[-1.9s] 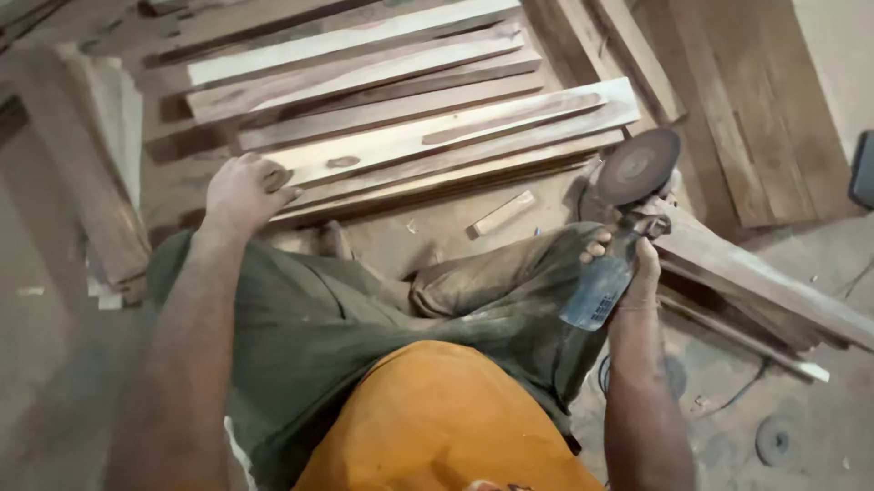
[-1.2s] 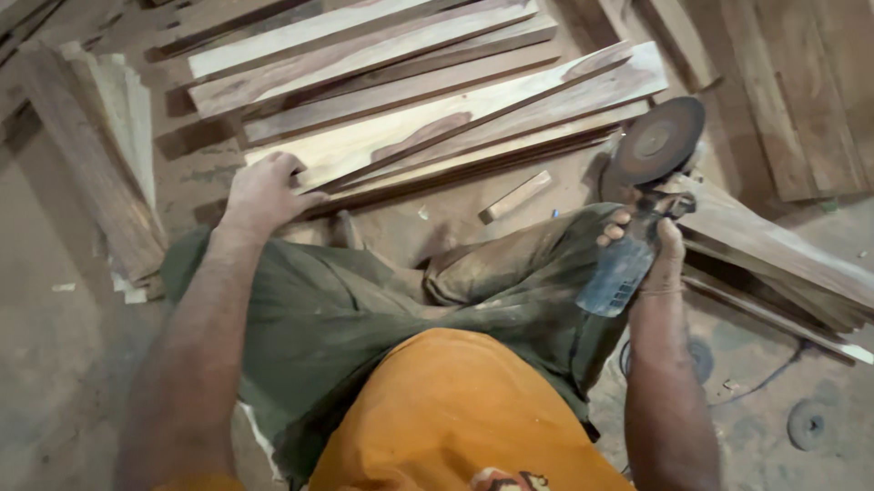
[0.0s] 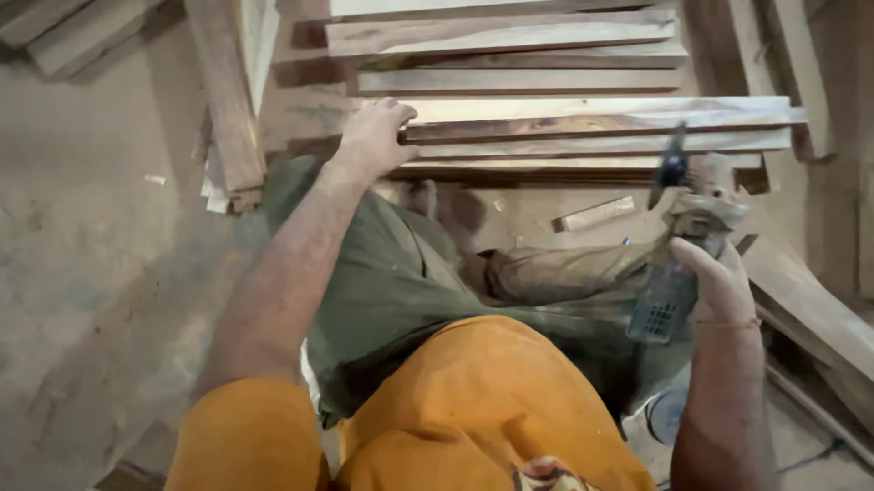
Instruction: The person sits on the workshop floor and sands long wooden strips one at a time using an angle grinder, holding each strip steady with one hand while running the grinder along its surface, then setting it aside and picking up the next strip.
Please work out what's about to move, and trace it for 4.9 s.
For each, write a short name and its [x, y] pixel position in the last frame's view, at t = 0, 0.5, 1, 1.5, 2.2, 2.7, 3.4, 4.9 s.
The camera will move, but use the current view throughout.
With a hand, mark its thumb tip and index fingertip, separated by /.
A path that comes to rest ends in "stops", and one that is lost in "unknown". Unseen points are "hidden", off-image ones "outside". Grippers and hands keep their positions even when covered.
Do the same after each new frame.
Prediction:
angle grinder: [691, 235] [539, 187] [638, 191] [595, 190] [486, 182] [649, 183] [494, 164] [549, 147]
two-tone wooden strip with dark knots: [601, 124] [583, 131] [578, 126] [584, 131] [569, 129] [582, 120] [589, 108] [579, 107]
left hand: [417, 152]/[413, 119] [410, 162]/[405, 140] [409, 163]/[404, 144] [406, 160]/[408, 144] [355, 65]/[351, 66] [421, 112]/[430, 105] [368, 23]/[383, 35] [415, 131]/[417, 107]
right hand: [674, 239]/[672, 224] [528, 220]/[557, 190] [614, 217]/[645, 191] [574, 216]/[604, 187] [480, 217]/[508, 177] [620, 200]/[644, 181] [486, 200]/[516, 161] [530, 180]/[559, 139]

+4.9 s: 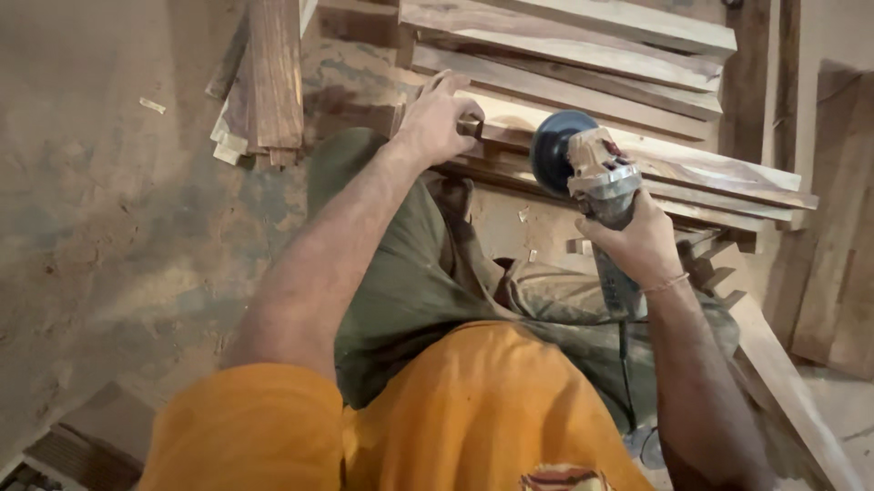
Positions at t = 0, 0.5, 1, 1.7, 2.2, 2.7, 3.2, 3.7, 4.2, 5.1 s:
angle grinder: [604, 195] [563, 175] [567, 176] [672, 221] [558, 195] [644, 222] [660, 233] [643, 226] [716, 256] [596, 212]
two-tone wooden strip with dark knots: [642, 165] [641, 164] [640, 163] [630, 160] [648, 166] [646, 162] [652, 168] [660, 169] [649, 169] [652, 165]
left hand: [469, 143]/[477, 120] [460, 129]/[472, 118] [466, 134]/[473, 120] [468, 144]/[468, 122] [467, 144]/[469, 125] [468, 152]/[464, 128] [475, 151]/[472, 123] [478, 155]/[472, 129] [458, 149]/[453, 120] [468, 147]/[496, 135]
right hand: [579, 224]/[612, 189] [555, 209]/[583, 173] [553, 208]/[585, 169] [641, 235]/[669, 219] [546, 228]/[579, 200] [621, 247]/[652, 223] [634, 250]/[659, 230] [624, 250]/[655, 229] [687, 261]/[698, 253] [581, 238]/[619, 217]

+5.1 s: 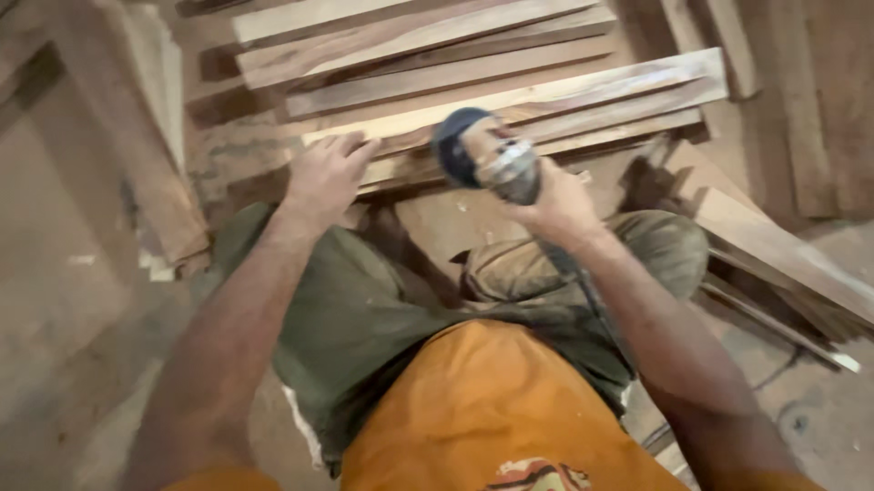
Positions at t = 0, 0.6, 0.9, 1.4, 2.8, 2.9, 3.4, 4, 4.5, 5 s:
angle grinder: [508, 173] [598, 157] [657, 149] [504, 169] [505, 173] [496, 173] [622, 146] [542, 169] [681, 137] [601, 154]
two-tone wooden strip with dark knots: [526, 112] [523, 112] [518, 114] [494, 124] [423, 148] stops
left hand: [357, 166]/[376, 144] [362, 162]/[376, 143] [364, 161]/[378, 141] [311, 182]/[324, 161] [397, 168]/[388, 148] stops
right hand: [502, 205]/[533, 168] [584, 188]/[610, 155] [625, 166]/[638, 160] [510, 202]/[531, 167] [508, 205]/[528, 158] [503, 209]/[523, 169] [599, 175]/[629, 146] [537, 204]/[568, 168] [654, 155]/[678, 138] [589, 188]/[615, 156]

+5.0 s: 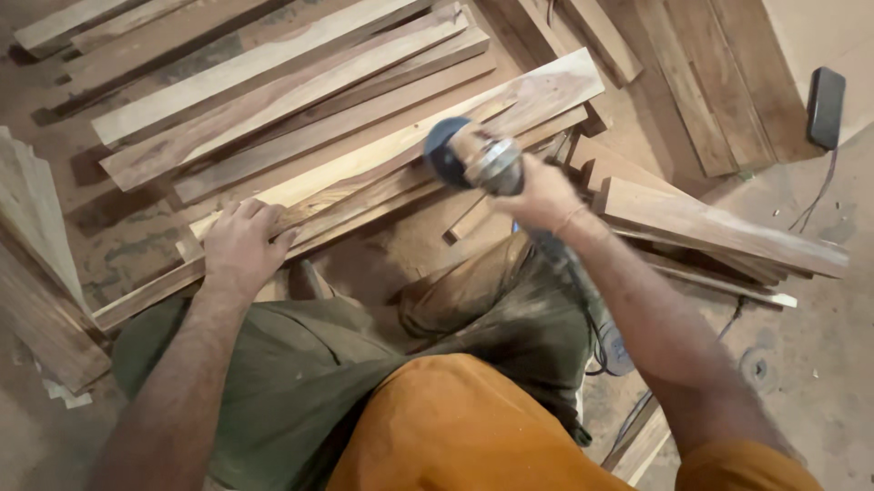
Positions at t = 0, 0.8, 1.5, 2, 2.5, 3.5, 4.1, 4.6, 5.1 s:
angle grinder: [497, 169] [442, 207] [587, 164] [610, 208] [599, 209] [633, 224] [628, 221] [606, 209] [620, 243]
two-tone wooden strip with dark knots: [317, 205] [317, 204] [324, 199] [417, 153] [439, 155] [440, 150] [509, 134] [779, 410] [853, 372]
left hand: [296, 233]/[281, 213] [293, 233]/[279, 210] [272, 242]/[250, 219] [295, 238]/[262, 195] [330, 211]/[321, 206] [319, 250]/[288, 217] [383, 316]/[363, 290] [641, 427]/[618, 386] [721, 365]/[707, 318]
right hand: [494, 205]/[512, 167] [441, 240]/[468, 201] [568, 183]/[573, 167] [621, 214]/[596, 202] [613, 217]/[584, 212] [660, 228]/[618, 213] [645, 220]/[614, 212] [618, 195]/[594, 192] [621, 238]/[602, 221]

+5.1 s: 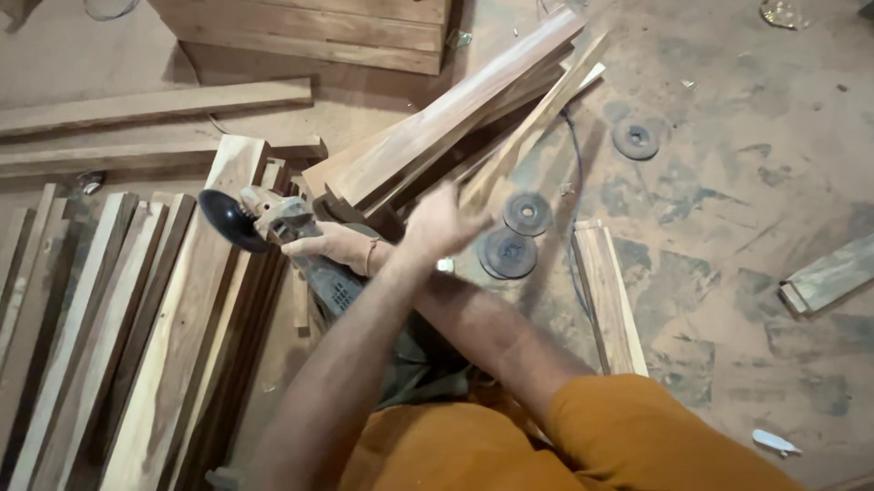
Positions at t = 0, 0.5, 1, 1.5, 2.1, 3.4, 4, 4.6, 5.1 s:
angle grinder: [300, 243] [291, 243] [316, 207] [315, 209] [288, 205] [310, 211] [290, 227] [241, 274] [233, 298]
two-tone wooden strip with dark knots: [533, 125] [502, 165] hidden hidden hidden hidden hidden hidden hidden
brown wooden strip: [33, 321] [33, 321] [33, 321] [33, 321] [33, 321] [65, 325] [168, 307] [123, 346] [123, 346]
left hand: [491, 216]/[456, 193] [306, 340]/[297, 331] outside outside outside [83, 438]/[88, 449] [136, 485]/outside [261, 390]/[252, 362] [293, 377]/[277, 353]
right hand: [277, 249]/[276, 243] [284, 243]/[281, 244] [311, 196]/[298, 209] [296, 201]/[288, 211] [277, 201]/[276, 213] [308, 203]/[307, 222] [289, 218]/[283, 231] [244, 267]/[234, 263] [238, 292]/[246, 294]

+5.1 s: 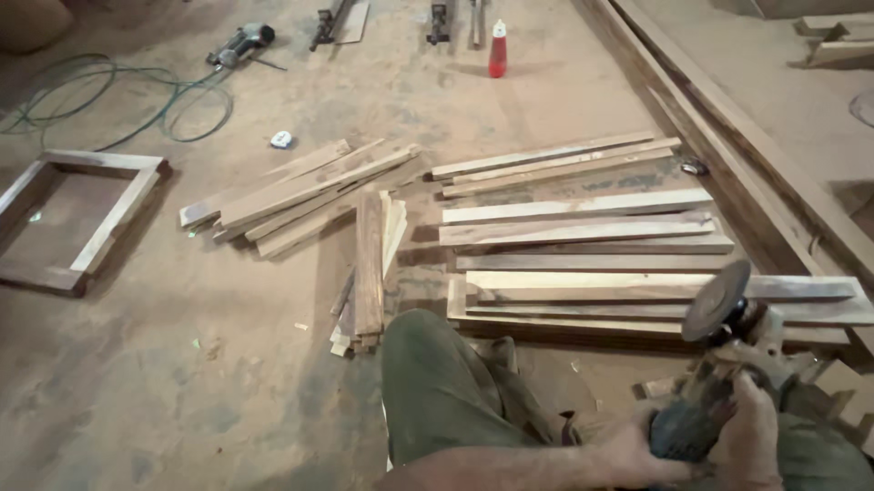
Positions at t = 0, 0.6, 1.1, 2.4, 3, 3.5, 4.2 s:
angle grinder: [713, 366] [752, 389] [692, 360] [758, 351] [611, 331] [587, 324] [675, 338]
left hand: [687, 475]/[674, 428] [519, 325]/[503, 296] [521, 319]/[514, 305] [528, 320]/[522, 304] [526, 316]/[528, 302] [511, 310]/[524, 302] [526, 317]/[523, 304]
right hand: [731, 376]/[715, 375] [739, 405]/[728, 375] [672, 375]/[685, 355] [729, 356]/[744, 351] [600, 358]/[621, 333] [580, 353]/[597, 331] [654, 355]/[670, 344]

